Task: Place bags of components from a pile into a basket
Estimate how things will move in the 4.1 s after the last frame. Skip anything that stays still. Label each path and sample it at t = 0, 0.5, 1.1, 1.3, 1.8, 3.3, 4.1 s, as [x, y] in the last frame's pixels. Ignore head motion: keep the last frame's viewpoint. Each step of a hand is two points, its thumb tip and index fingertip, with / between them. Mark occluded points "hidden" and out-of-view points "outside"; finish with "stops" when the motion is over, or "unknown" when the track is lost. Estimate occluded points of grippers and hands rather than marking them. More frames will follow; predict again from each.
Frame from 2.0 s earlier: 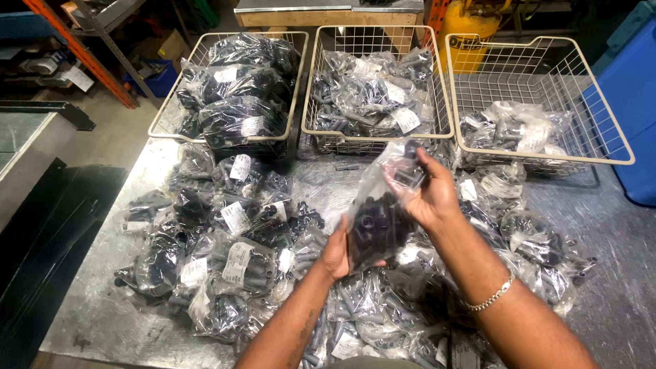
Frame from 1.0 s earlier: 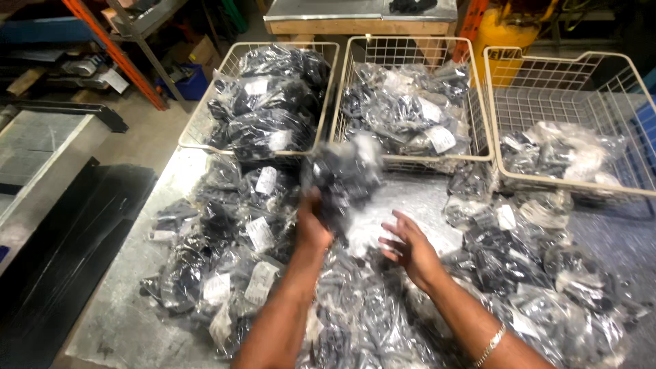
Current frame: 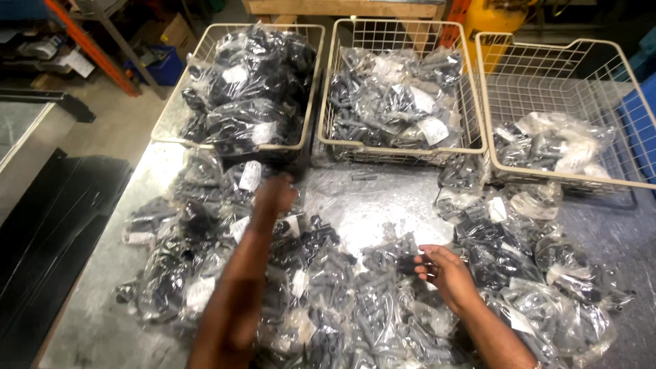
small labelled bag of grey parts: hidden [282, 196] [321, 175] [360, 192] [384, 234] [573, 176] [610, 150]
left hand: [294, 183]/[292, 183] [274, 195]/[264, 183] [311, 179]/[309, 182] [340, 194]/[350, 191] [363, 239]/[371, 219] [386, 297]/[381, 283] [389, 306]/[386, 291]
right hand: [428, 253]/[421, 250] [430, 261]/[420, 259] [426, 266]/[416, 263] [417, 254]/[396, 255] [421, 259]/[420, 231] [596, 201]/[588, 198] [536, 208]/[566, 197]

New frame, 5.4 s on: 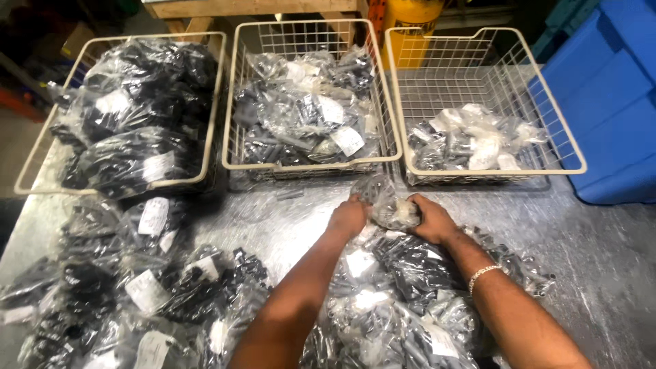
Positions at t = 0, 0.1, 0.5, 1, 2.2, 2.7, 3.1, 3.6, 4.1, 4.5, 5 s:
bag of grey tubes with large white label: [398, 212] [395, 214] [370, 204] [327, 256] [332, 276] [314, 283] [297, 275] [270, 140] [266, 96] stops
small clear bag of grey tubes: [371, 193] [360, 199] [296, 241] [284, 258] [284, 258] [284, 258] [284, 258] [284, 258] [296, 256] [296, 250] [318, 281]
left hand: [365, 216]/[361, 211] [352, 221]/[345, 221] [301, 263]/[295, 265] [314, 290]/[288, 263] [322, 322]/[275, 279] [311, 325]/[265, 278] [290, 301]/[269, 278] [258, 165]/[253, 153] [302, 232]/[288, 218] [279, 250]/[275, 242] [287, 285]/[300, 274]
right hand: [405, 231]/[407, 204] [403, 232]/[404, 206] [379, 214]/[386, 198] [344, 247]/[346, 251] [348, 293]/[350, 274] [331, 304]/[330, 279] [345, 312]/[337, 291] [356, 303]/[347, 295] [349, 307]/[341, 302] [349, 308]/[341, 303] [330, 313]/[342, 273]

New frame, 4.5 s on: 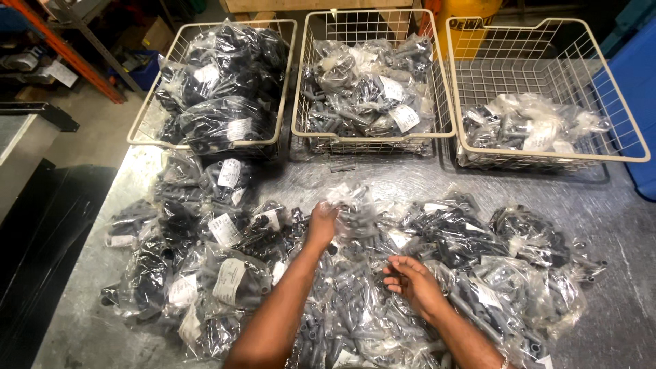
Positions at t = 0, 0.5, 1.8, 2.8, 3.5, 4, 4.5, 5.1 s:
small clear bag of grey tubes: [351, 211] [374, 230] [374, 246] [487, 122] stops
small bag of grey tubes with white label: [396, 213] [396, 213] [396, 213] [396, 213] [385, 212] [369, 234] [360, 258] [338, 233]
left hand: [336, 208]/[331, 202] [346, 231]/[357, 224] [345, 245]/[339, 235] [365, 286]/[356, 261] [353, 279]/[347, 260] [332, 234]/[347, 234] [355, 242]/[351, 237] [324, 235]/[296, 226]
right hand: [396, 265]/[388, 261] [387, 253]/[397, 225] [403, 260]/[399, 233] [484, 156]/[480, 145] [390, 215]/[391, 208] [383, 228]/[375, 219] [380, 229]/[360, 204] [365, 236]/[360, 222]

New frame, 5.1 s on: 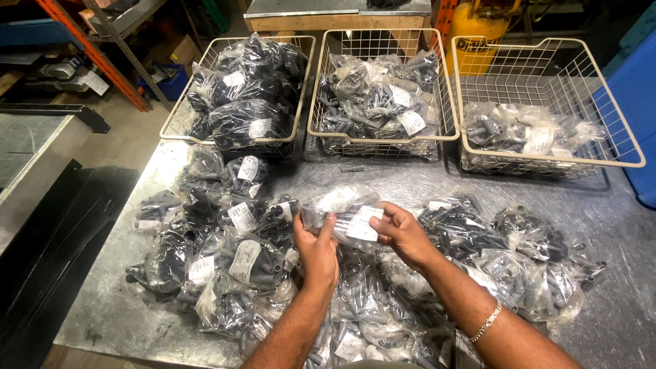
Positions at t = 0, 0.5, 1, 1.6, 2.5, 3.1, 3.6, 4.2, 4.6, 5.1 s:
small clear bag of grey tubes: [490, 127] [490, 127] [490, 127] [490, 127] [477, 94] [482, 114] stops
small bag of grey tubes with white label: [345, 215] [377, 233] [476, 192] [583, 123] [575, 132] stops
large bag of black fittings: [459, 227] [459, 227] [459, 227] [459, 227] [459, 227] [447, 225] [448, 225] [456, 201] [396, 221] [386, 235]
left hand: [333, 216]/[307, 209] [362, 245]/[350, 235] [369, 271]/[362, 258] [370, 268]/[363, 259] [385, 275]/[371, 261] [373, 281]/[365, 269] [378, 280]/[370, 266] [377, 257]/[377, 245] [330, 207]/[385, 207] [356, 225]/[367, 220]
right hand: [370, 220]/[366, 209] [378, 237]/[383, 214] [479, 186]/[488, 185] [583, 126]/[602, 119] [491, 130]/[480, 128] [451, 236]/[467, 222] [467, 210]/[465, 216] [496, 172]/[495, 176] [454, 195]/[448, 198] [418, 216]/[422, 199]

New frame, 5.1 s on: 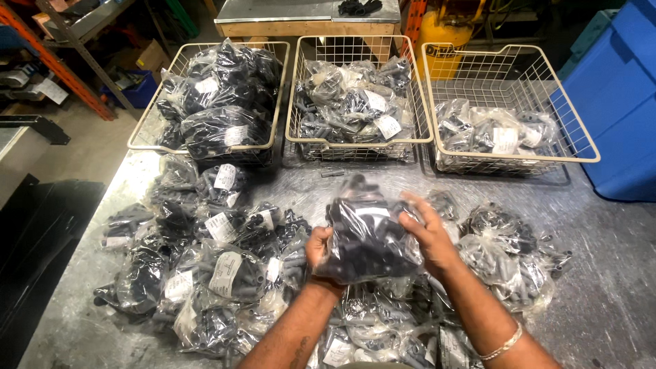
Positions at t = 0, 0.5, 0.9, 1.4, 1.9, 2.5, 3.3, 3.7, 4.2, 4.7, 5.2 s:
large bag of black fittings: [369, 236] [363, 228] [347, 227] [377, 225] [368, 221] [367, 218] [359, 254] [323, 250] [250, 91] stops
left hand: [339, 227]/[349, 222] [356, 242]/[337, 202] [389, 258]/[372, 188] [328, 211]/[309, 206] [333, 223]/[329, 218] [322, 246]/[328, 227] [334, 252]/[346, 227] [297, 248]/[308, 243] [223, 91]/[237, 83] [264, 136]/[255, 137] [258, 210]/[244, 197]
right hand: [398, 216]/[401, 199] [385, 236]/[395, 199] [380, 226]/[374, 213] [408, 215]/[400, 185] [406, 219]/[403, 194] [428, 195]/[425, 198] [366, 254]/[393, 260] [368, 231]/[369, 236] [392, 241]/[390, 244] [392, 240]/[390, 242] [403, 240]/[400, 241]

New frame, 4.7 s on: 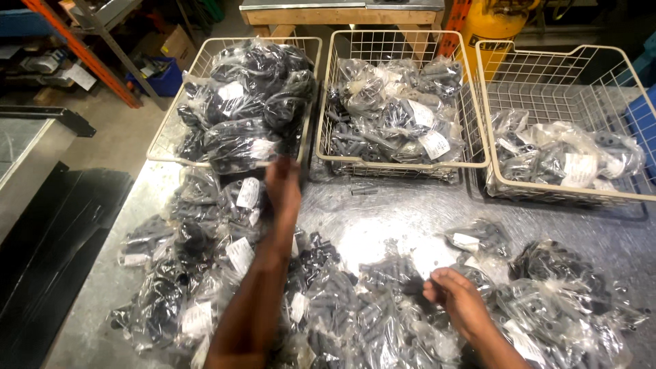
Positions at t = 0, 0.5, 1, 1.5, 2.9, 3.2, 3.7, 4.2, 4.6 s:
large bag of black components: [283, 271] [283, 271] [284, 263] [341, 246] [448, 319] [390, 285] [332, 273] [159, 113] [180, 131]
left hand: [295, 156]/[284, 153] [284, 234]/[269, 216] [285, 247]/[272, 241] [322, 208]/[317, 204] [392, 320]/[363, 266] [334, 285]/[341, 275] [301, 280]/[314, 269] [136, 124]/[151, 118] [196, 151]/[176, 150]
right hand: [434, 278]/[431, 280] [449, 282]/[446, 282] [459, 290]/[455, 292] [405, 301]/[398, 300] [531, 284]/[462, 253] [475, 266]/[414, 253] [386, 288]/[383, 252] [411, 276]/[395, 261] [408, 277]/[394, 267]

